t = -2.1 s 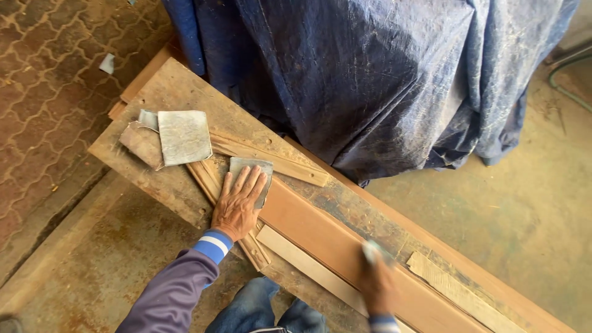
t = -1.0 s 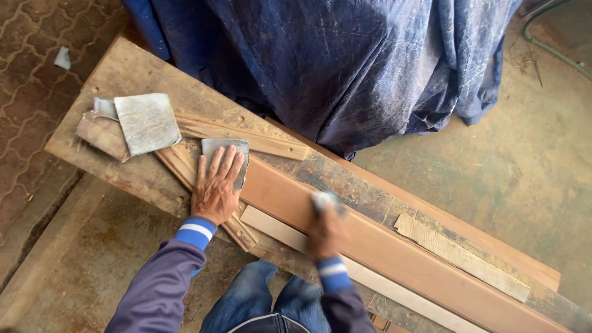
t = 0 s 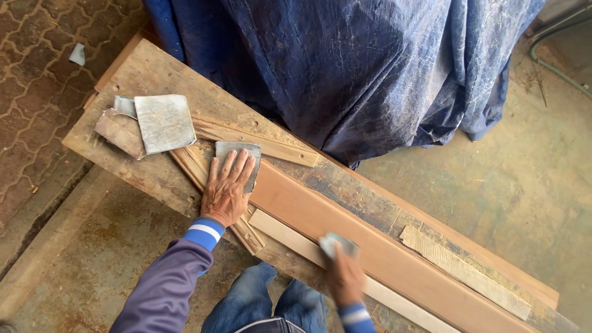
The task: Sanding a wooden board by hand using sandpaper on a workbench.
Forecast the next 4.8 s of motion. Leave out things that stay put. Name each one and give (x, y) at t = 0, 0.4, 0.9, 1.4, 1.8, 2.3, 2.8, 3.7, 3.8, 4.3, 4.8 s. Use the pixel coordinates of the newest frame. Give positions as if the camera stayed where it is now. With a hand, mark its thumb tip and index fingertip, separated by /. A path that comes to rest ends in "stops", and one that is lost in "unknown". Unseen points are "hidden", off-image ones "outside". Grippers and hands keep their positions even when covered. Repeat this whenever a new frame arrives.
small folded sandpaper piece: (339, 246) (309, 226) (399, 284) (419, 298) (276, 196) (335, 232) (390, 246) (322, 224) (285, 213) (330, 231) (396, 286)
right hand: (337, 261)/(338, 242) (307, 241)/(309, 222) (384, 282)/(388, 270) (402, 296)/(405, 283) (282, 217)/(280, 196) (326, 241)/(332, 225) (375, 250)/(379, 236) (322, 237)/(323, 219) (289, 233)/(289, 209) (329, 250)/(327, 228) (380, 292)/(385, 274)

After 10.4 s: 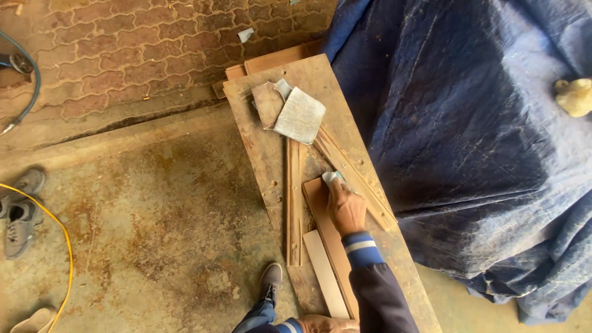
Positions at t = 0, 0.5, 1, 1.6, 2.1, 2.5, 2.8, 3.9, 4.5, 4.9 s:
small folded sandpaper piece: (334, 179) (337, 205) (377, 296) (366, 266) (354, 235) (335, 240) (354, 305) (366, 301) (328, 218) (330, 220)
grey sandpaper sheet: hidden hidden hidden (299, 211) (301, 213) (358, 183) (365, 206) (366, 205) (378, 160) (370, 175)
right hand: (335, 191)/(334, 180) (334, 217)/(334, 200) (373, 308)/(374, 288) (353, 271)/(366, 260) (345, 250)/(354, 240) (326, 250)/(335, 243) (337, 298)/(350, 288) (347, 285)/(357, 280) (321, 225)/(333, 209) (324, 228)/(334, 211)

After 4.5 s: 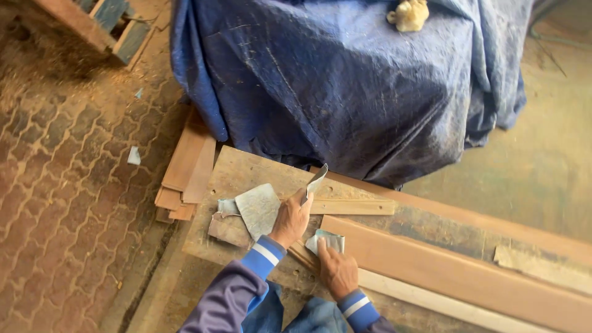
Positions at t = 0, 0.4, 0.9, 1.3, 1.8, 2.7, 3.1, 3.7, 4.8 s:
small folded sandpaper piece: (326, 242) (327, 240) (327, 219) (328, 217) (377, 225) (437, 260) (317, 223) (325, 243) (328, 248)
left hand: (310, 193)/(314, 187) (312, 195)/(312, 188) (307, 191)/(307, 195) (307, 194)/(306, 194) (307, 194)/(307, 191) (307, 194)/(306, 195) (303, 197)/(305, 191) (301, 199)/(302, 194) (300, 201)/(302, 190)
right hand: (326, 251)/(322, 233) (330, 249)/(323, 232) (330, 234)/(323, 221) (333, 232)/(324, 218) (383, 245)/(374, 222) (425, 262)/(427, 252) (321, 238)/(319, 221) (329, 256)/(328, 240) (339, 266)/(330, 244)

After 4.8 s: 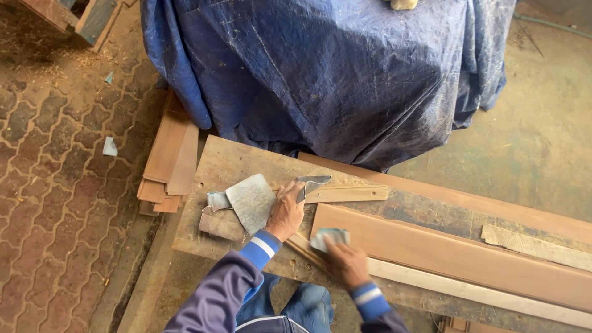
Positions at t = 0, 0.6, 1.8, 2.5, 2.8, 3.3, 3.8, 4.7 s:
small folded sandpaper piece: (330, 240) (306, 231) (314, 232) (330, 218) (442, 259) (459, 264) (415, 238) (501, 264)
grey sandpaper sheet: (311, 185) (310, 186) (308, 186) (309, 187) (320, 215) (326, 215) (326, 219) (325, 223)
left hand: (303, 195)/(304, 184) (301, 192)/(302, 185) (301, 194)/(299, 187) (301, 198)/(304, 186) (304, 221)/(326, 201) (317, 230)/(337, 206) (320, 237)/(335, 208) (319, 242)/(335, 211)
right hand: (342, 257)/(332, 236) (322, 246)/(304, 230) (329, 249)/(313, 229) (336, 233)/(333, 217) (430, 260)/(432, 254) (445, 265)/(447, 259) (415, 251)/(416, 241) (489, 267)/(486, 261)

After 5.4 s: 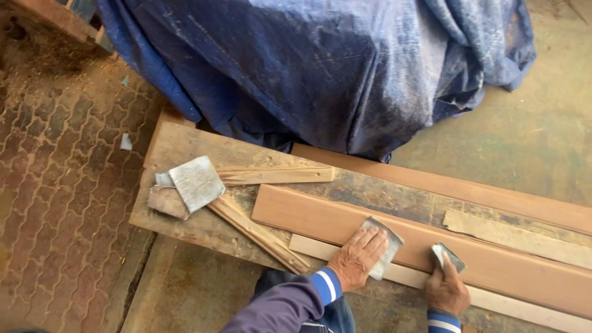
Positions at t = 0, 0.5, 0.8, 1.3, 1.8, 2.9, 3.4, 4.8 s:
small folded sandpaper piece: (448, 258) (452, 259) (452, 262) (444, 254) (447, 254) (275, 191) (273, 186) (269, 189)
grey sandpaper sheet: (379, 247) (320, 223) (288, 206) (350, 248) (369, 258) (342, 261) hidden hidden
left hand: (362, 261)/(376, 237) (321, 234)/(322, 207) (289, 219)/(295, 201) (338, 260)/(346, 234) (356, 270)/(366, 243) (336, 264)/(349, 236) (341, 256)/(353, 235) (337, 260)/(348, 239)
right hand: (438, 265)/(441, 254) (443, 263)/(445, 257) (444, 265)/(446, 259) (437, 261)/(440, 252) (436, 258)/(437, 248) (290, 201)/(270, 192) (291, 196)/(269, 187) (286, 196)/(266, 189)

